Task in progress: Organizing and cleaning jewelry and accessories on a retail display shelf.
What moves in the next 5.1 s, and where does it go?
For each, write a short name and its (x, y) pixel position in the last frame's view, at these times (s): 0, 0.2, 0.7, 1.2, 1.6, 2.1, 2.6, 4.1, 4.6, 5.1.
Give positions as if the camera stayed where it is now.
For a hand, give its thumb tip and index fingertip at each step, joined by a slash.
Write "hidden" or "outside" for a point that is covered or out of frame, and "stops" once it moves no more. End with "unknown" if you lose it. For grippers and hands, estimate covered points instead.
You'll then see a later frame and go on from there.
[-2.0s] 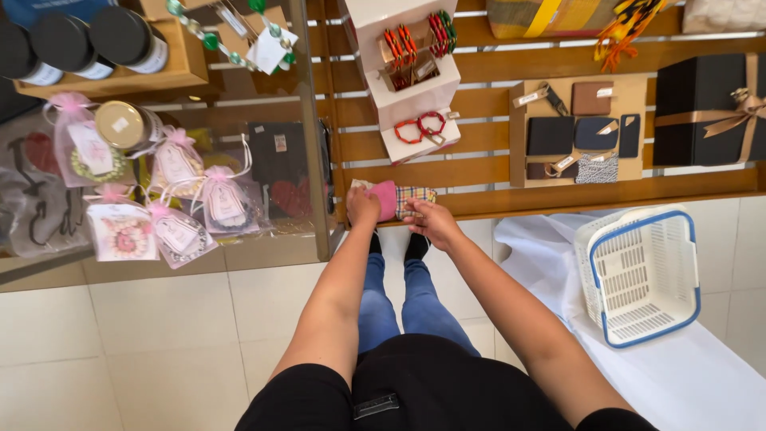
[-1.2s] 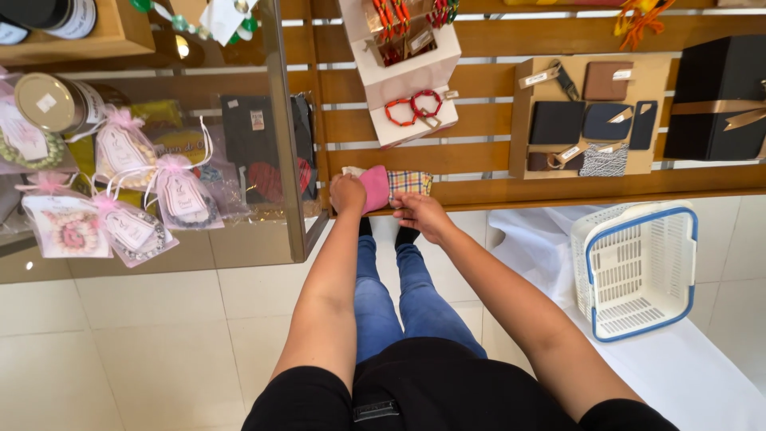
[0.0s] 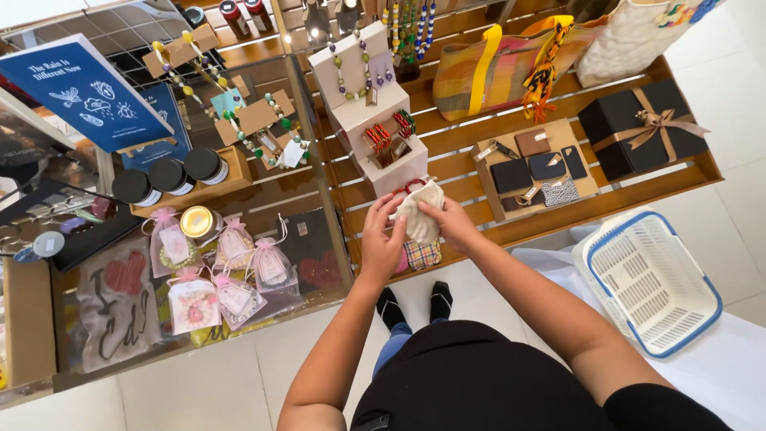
cream cleaning cloth: (420, 212) (428, 206) (442, 173) (467, 155) (470, 162) (397, 134) (360, 147) (406, 147) (370, 184) (306, 221)
small brown price tag: (371, 97) (371, 97) (371, 97) (371, 97) (371, 97) (371, 97) (375, 97) (422, 138) (392, 170) (328, 209)
left hand: (405, 216)/(404, 197) (417, 217)/(412, 192) (445, 167)/(430, 154) (477, 150)/(462, 152) (483, 151)/(472, 155) (396, 125)/(386, 122) (365, 144)/(358, 139) (426, 144)/(412, 129) (384, 175)/(374, 164) (322, 217)/(312, 207)
right hand: (420, 205)/(422, 199) (427, 195)/(428, 190) (451, 161)/(440, 161) (480, 145)/(469, 148) (477, 139)/(464, 138) (408, 116)/(407, 112) (386, 105)/(376, 101) (428, 151)/(417, 125) (404, 163)/(397, 159) (339, 207)/(336, 197)

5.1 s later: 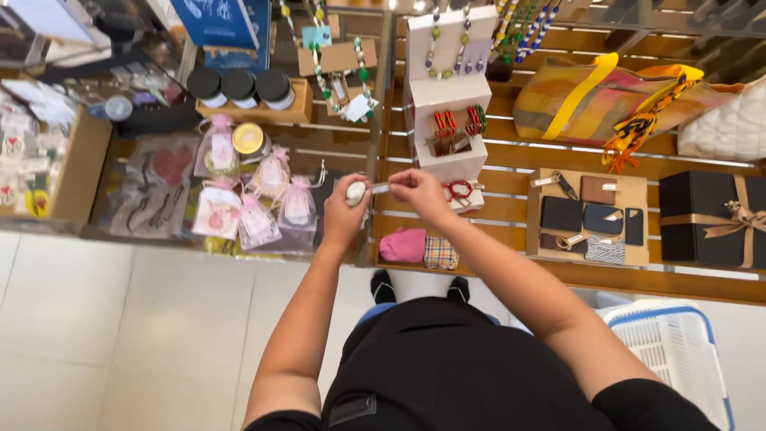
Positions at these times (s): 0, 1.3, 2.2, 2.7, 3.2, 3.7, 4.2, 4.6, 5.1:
cream cleaning cloth: (356, 192) (376, 189) (420, 182) (422, 188) (418, 148) (425, 97) (433, 87) (439, 85) (435, 113)
green, purple and white beaded necklace: (449, 48) (449, 48) (449, 48) (449, 48) (457, 58) (466, 49) (485, 32) (506, 26) (507, 72)
small brown price tag: (379, 188) hidden (359, 200) stops
left hand: (372, 194)/(366, 180) (384, 173)/(380, 164) (447, 141)/(445, 140) (450, 146)/(445, 145) (453, 122)/(440, 115) (457, 74)/(439, 70) (466, 49)/(460, 49) (475, 57)/(474, 53) (472, 103)/(472, 93)
right hand: (390, 189)/(391, 179) (444, 171)/(447, 163) (474, 93)/(476, 90) (469, 65)/(475, 64) (460, 67)/(465, 68) (466, 59)/(468, 56) (475, 32)/(479, 41) (497, 18)/(493, 29) (511, 55)/(501, 67)

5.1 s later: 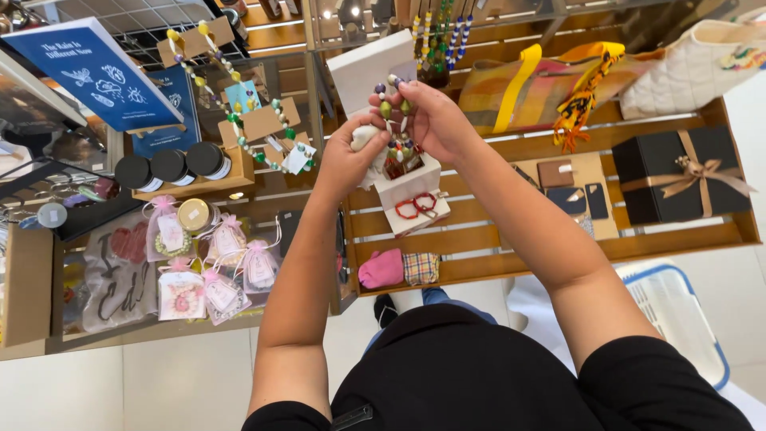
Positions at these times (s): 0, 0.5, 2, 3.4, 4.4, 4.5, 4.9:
cream cleaning cloth: (365, 141) (348, 195) (296, 293) stops
green, purple and white beaded necklace: (395, 121) (370, 245) (308, 283) (301, 247) (310, 236) (311, 237) (305, 244)
left hand: (386, 139)/(383, 129) (339, 230)/(321, 182) (289, 284)/(298, 265) (303, 280)/(303, 270) (301, 262)/(300, 260) (302, 263)/(301, 262) (291, 269)/(294, 264)
right hand: (408, 89)/(401, 101) (398, 197)/(388, 208) (306, 236)/(299, 243) (312, 237)/(309, 240) (333, 231)/(345, 214) (332, 234)/(342, 217) (313, 246)/(330, 225)

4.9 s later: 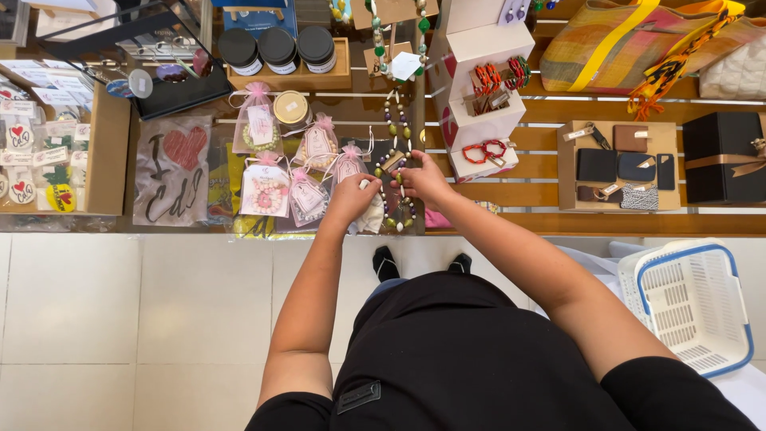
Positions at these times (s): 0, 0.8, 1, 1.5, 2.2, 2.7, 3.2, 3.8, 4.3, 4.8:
cream cleaning cloth: (370, 213) (370, 213) (370, 213) (421, 169) (534, 153) (544, 121) (551, 90) (525, 45) outside outside
lilac card with purple earrings: (515, 11) (515, 11) (515, 11) (515, 11) (515, 11) (515, 11) (515, 11) (515, 11) (515, 11) (530, 13)
left hand: (378, 184)/(377, 183) (391, 186)/(386, 177) (394, 184)/(388, 174) (422, 177)/(413, 133) (547, 157)/(539, 130) (545, 115)/(542, 102) (553, 110)/(551, 65) (527, 50)/(512, 36) outside outside
right hand: (398, 169)/(412, 153) (399, 172)/(401, 154) (407, 176)/(405, 154) (441, 169)/(440, 149) (539, 149)/(520, 143) (544, 118)/(536, 119) (549, 86)/(537, 92) (532, 32)/(522, 48) (527, 1)/outside (515, 32)/(518, 32)

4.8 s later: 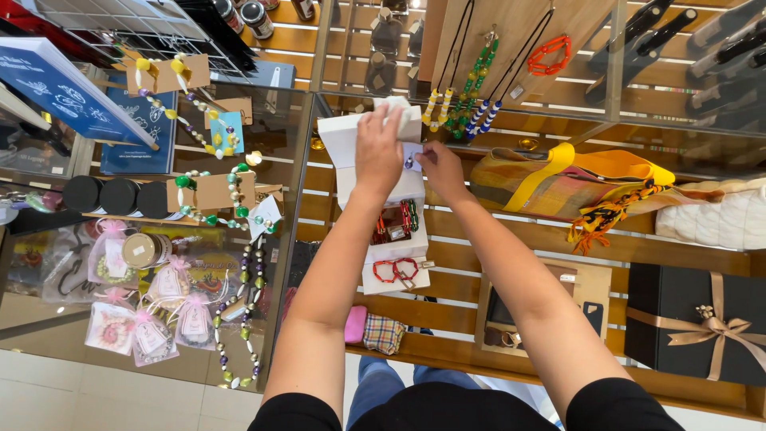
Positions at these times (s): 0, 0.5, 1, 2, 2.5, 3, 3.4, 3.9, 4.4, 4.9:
cream cleaning cloth: (399, 114) (358, 171) (402, 178) (306, 144) (375, 113) (379, 130) (351, 174) (390, 181) (353, 189) (344, 201)
lilac card with purple earrings: (412, 158) (437, 176) (435, 173) (392, 183) (400, 182) (392, 183) (419, 183) (428, 176) (411, 191) (408, 195)
left hand: (393, 137)/(402, 108) (359, 185)/(359, 167) (393, 202)/(413, 186) (314, 167)/(302, 141) (385, 139)/(396, 115) (370, 155)/(390, 141) (347, 190)/(357, 173) (381, 199)/(402, 181) (345, 209)/(356, 186) (334, 222)/(349, 203)
right hand: (416, 158)/(422, 154) (452, 176)/(452, 174) (453, 172)/(450, 170) (410, 179)/(411, 180) (413, 175)/(412, 177) (410, 176)/(409, 177) (435, 180)/(435, 181) (446, 175)/(444, 174) (429, 185)/(427, 185) (430, 187)/(429, 188)

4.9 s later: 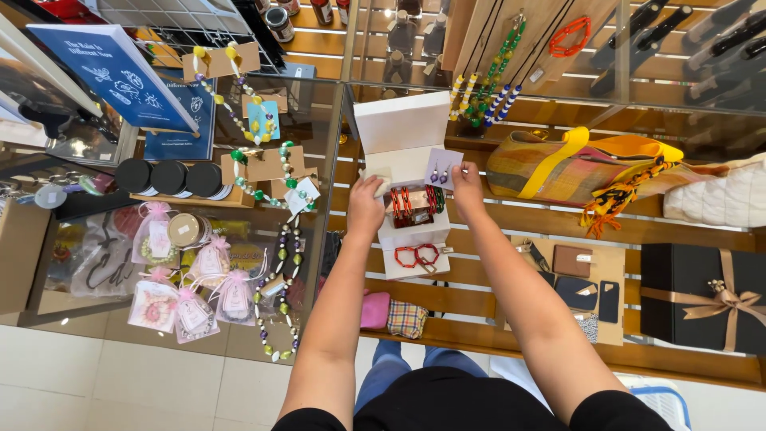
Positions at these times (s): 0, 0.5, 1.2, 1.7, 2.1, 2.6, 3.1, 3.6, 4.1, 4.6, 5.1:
cream cleaning cloth: (378, 180) (385, 178) (439, 163) (394, 161) (414, 178) (386, 185) (406, 239) (425, 268) (456, 321) (448, 332) (401, 308)
lilac card with purple earrings: (443, 169) (459, 184) (470, 177) (464, 178) (458, 182) (428, 201) (423, 230) (433, 257) (460, 284) (454, 293) (420, 281)
left hand: (369, 200)/(383, 181) (374, 192)/(383, 169) (431, 184)/(451, 169) (386, 181)/(398, 165) (401, 193)/(416, 176) (366, 207)/(383, 181) (383, 249)/(409, 240) (403, 287)/(432, 274) (428, 338)/(460, 321) (424, 346)/(451, 329) (376, 321)/(400, 303)
right hand: (458, 165)/(457, 166) (476, 185)/(474, 185) (485, 178)/(482, 175) (480, 178)/(474, 175) (473, 182)/(468, 178) (446, 202)/(440, 196) (434, 231)/(430, 222) (442, 256)/(438, 245) (472, 287)/(464, 276) (469, 292)/(460, 282) (434, 280)/(427, 270)

